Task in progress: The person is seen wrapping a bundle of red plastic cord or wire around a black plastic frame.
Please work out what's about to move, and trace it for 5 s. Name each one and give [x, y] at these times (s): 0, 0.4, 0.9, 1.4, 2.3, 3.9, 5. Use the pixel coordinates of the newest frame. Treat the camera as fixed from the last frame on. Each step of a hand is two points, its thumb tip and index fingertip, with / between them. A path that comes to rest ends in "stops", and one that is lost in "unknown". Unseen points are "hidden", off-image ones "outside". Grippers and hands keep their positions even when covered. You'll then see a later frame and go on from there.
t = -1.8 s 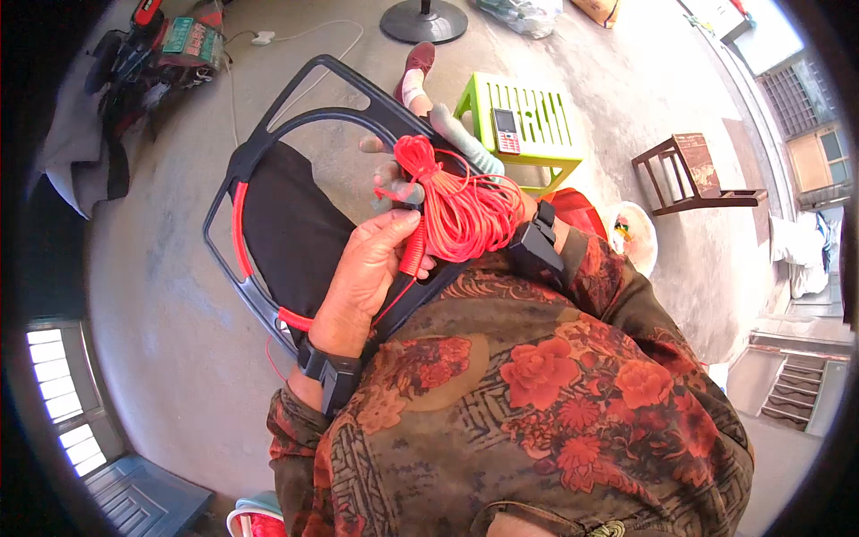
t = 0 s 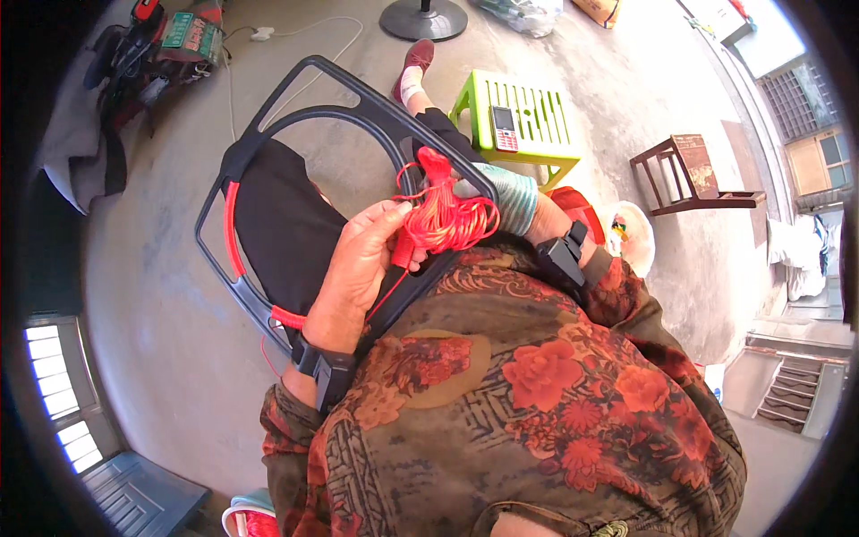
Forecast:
bundle of red plastic cord: [446, 208] [442, 195] [536, 223] [538, 192] [452, 141] [432, 231] [534, 224]
right hand: [453, 185]/[442, 185] [431, 151]/[415, 158] [510, 219]/[505, 210] [542, 158]/[527, 151] [461, 130]/[473, 114] [450, 189]/[434, 184] [551, 169]/[518, 175]

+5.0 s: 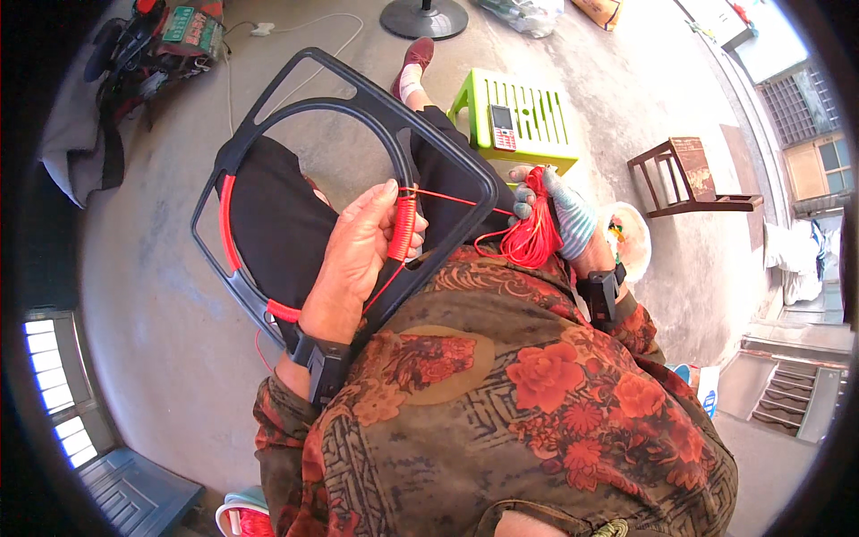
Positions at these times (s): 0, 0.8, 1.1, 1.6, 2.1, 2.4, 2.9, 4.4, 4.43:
black plastic frame: [383, 114] [382, 114] [378, 113] [396, 114] [406, 113] [401, 116] [388, 115] [344, 99] [339, 97]
bundle of red plastic cord: [532, 226] [544, 221] [571, 171] [504, 150] [454, 210] [457, 205] [492, 201] hidden hidden
left hand: [392, 187]/[407, 198] [398, 192]/[414, 203] [397, 192]/[416, 201] [411, 200]/[426, 214] [414, 200]/[428, 206] [419, 209]/[428, 217] [402, 200]/[411, 216] [360, 199]/[376, 217] [350, 199]/[368, 217]
right hand: [550, 170]/[517, 175] [529, 212]/[523, 195] [604, 139]/[588, 139] [511, 129]/[519, 122] [452, 128]/[387, 150] [432, 165]/[404, 161] [490, 162]/[476, 167] [426, 231]/[424, 226] [427, 229]/[428, 226]

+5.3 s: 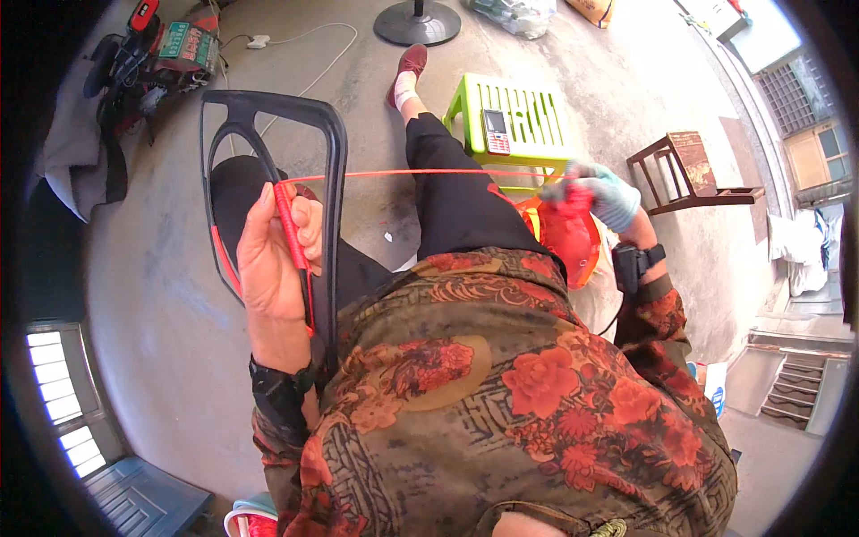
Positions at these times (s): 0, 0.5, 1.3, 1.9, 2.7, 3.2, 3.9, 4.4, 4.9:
black plastic frame: [268, 164] [367, 123] [395, 121] [393, 117] [360, 122] [367, 121] [398, 120] [382, 120] [366, 121]
bundle of red plastic cord: [572, 208] [542, 166] [427, 228] [446, 223] [615, 196] [572, 177] [448, 195] [485, 201] [603, 213]
left hand: [263, 187]/[289, 190] [385, 196]/[394, 209] [408, 214]/[421, 205] [404, 203]/[418, 204] [379, 189]/[392, 202] [381, 194]/[388, 208] [409, 212]/[422, 220] [394, 202]/[405, 215] [378, 195]/[396, 197]
right hand: [575, 180]/[571, 186] [537, 154]/[542, 147] [450, 107]/[403, 119] [461, 149]/[444, 171] [632, 157]/[612, 160] [574, 149]/[571, 146] [435, 111]/[391, 133] [490, 168]/[476, 173] [618, 188]/[606, 191]

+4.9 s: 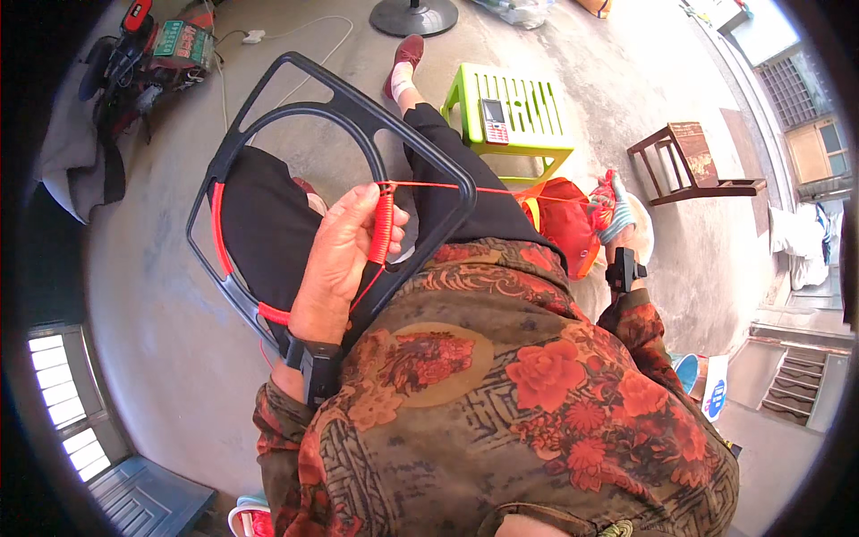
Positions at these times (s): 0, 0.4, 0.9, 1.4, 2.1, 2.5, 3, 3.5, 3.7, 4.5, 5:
black plastic frame: [357, 114] [360, 112] [395, 120] [384, 118] [358, 112] [360, 111] [394, 119] [380, 118] [386, 120] [369, 115] [388, 116]
bundle of red plastic cord: [603, 204] [605, 195] [364, 179] [425, 192] [580, 188] [599, 194] [374, 162] [429, 202] [439, 189] [562, 194] [352, 177]
left hand: [371, 189]/[390, 191] [374, 186]/[388, 192] [405, 208]/[421, 212] [399, 208]/[411, 213] [376, 189]/[391, 194] [373, 183]/[391, 190] [403, 202]/[412, 210] [392, 204]/[408, 208] [396, 202]/[408, 215] [380, 187]/[393, 194] [395, 199]/[409, 208]
right hand: [617, 178]/[605, 181] [617, 175]/[607, 176] [430, 134]/[409, 146] [398, 175]/[385, 157] [584, 162]/[576, 163] [596, 192]/[607, 190] [415, 120]/[407, 130] [399, 171]/[386, 157] [429, 195]/[434, 186] [555, 168]/[547, 171] [416, 121]/[404, 136]

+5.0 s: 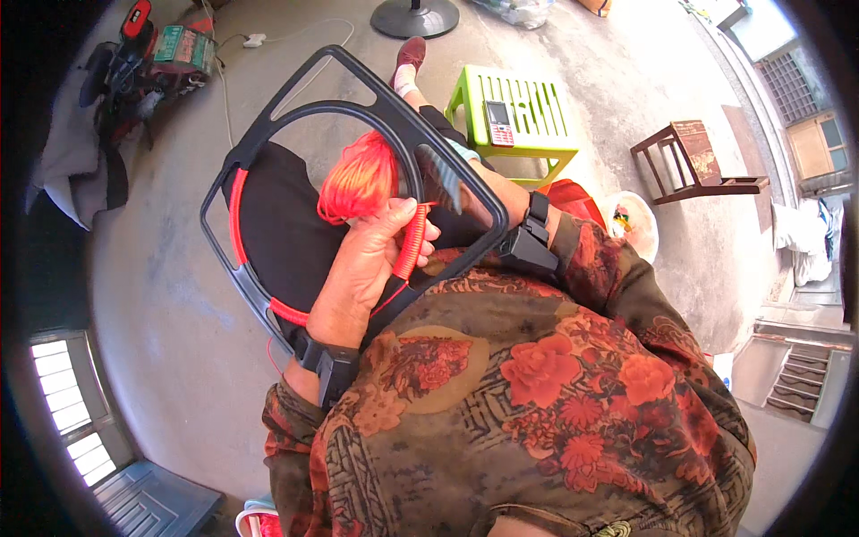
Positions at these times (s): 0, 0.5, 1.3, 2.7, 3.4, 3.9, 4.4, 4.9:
bundle of red plastic cord: [361, 180] [441, 194] [446, 198] [497, 154] [451, 204] [456, 206] [448, 207] [598, 182]
right hand: [425, 124]/[412, 138] [424, 125]/[385, 160] [440, 200]/[441, 189] [503, 145]/[512, 132] [425, 188]/[414, 176] [469, 164]/[438, 162] [449, 199]/[442, 194] [620, 149]/[602, 148]

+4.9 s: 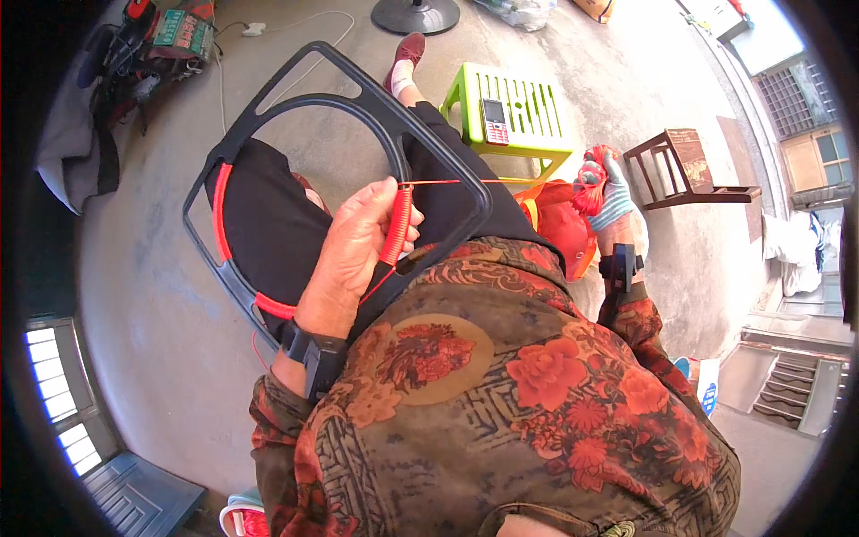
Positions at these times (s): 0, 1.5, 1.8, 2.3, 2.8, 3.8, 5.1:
bundle of red plastic cord: [591, 184] [455, 217] [559, 197] [492, 153] [434, 195] [552, 209] [446, 214]
left hand: [391, 183]/[402, 196] [394, 194]/[404, 205] [390, 189]/[403, 200] [389, 189]/[397, 199] [399, 199]/[415, 200] [394, 185]/[404, 194] [397, 189]/[406, 200]
right hand: [615, 152]/[596, 151] [462, 211]/[451, 204] [560, 160]/[549, 162] [493, 140]/[499, 132] [417, 131]/[391, 145] [540, 164]/[538, 171] [453, 210]/[438, 200]

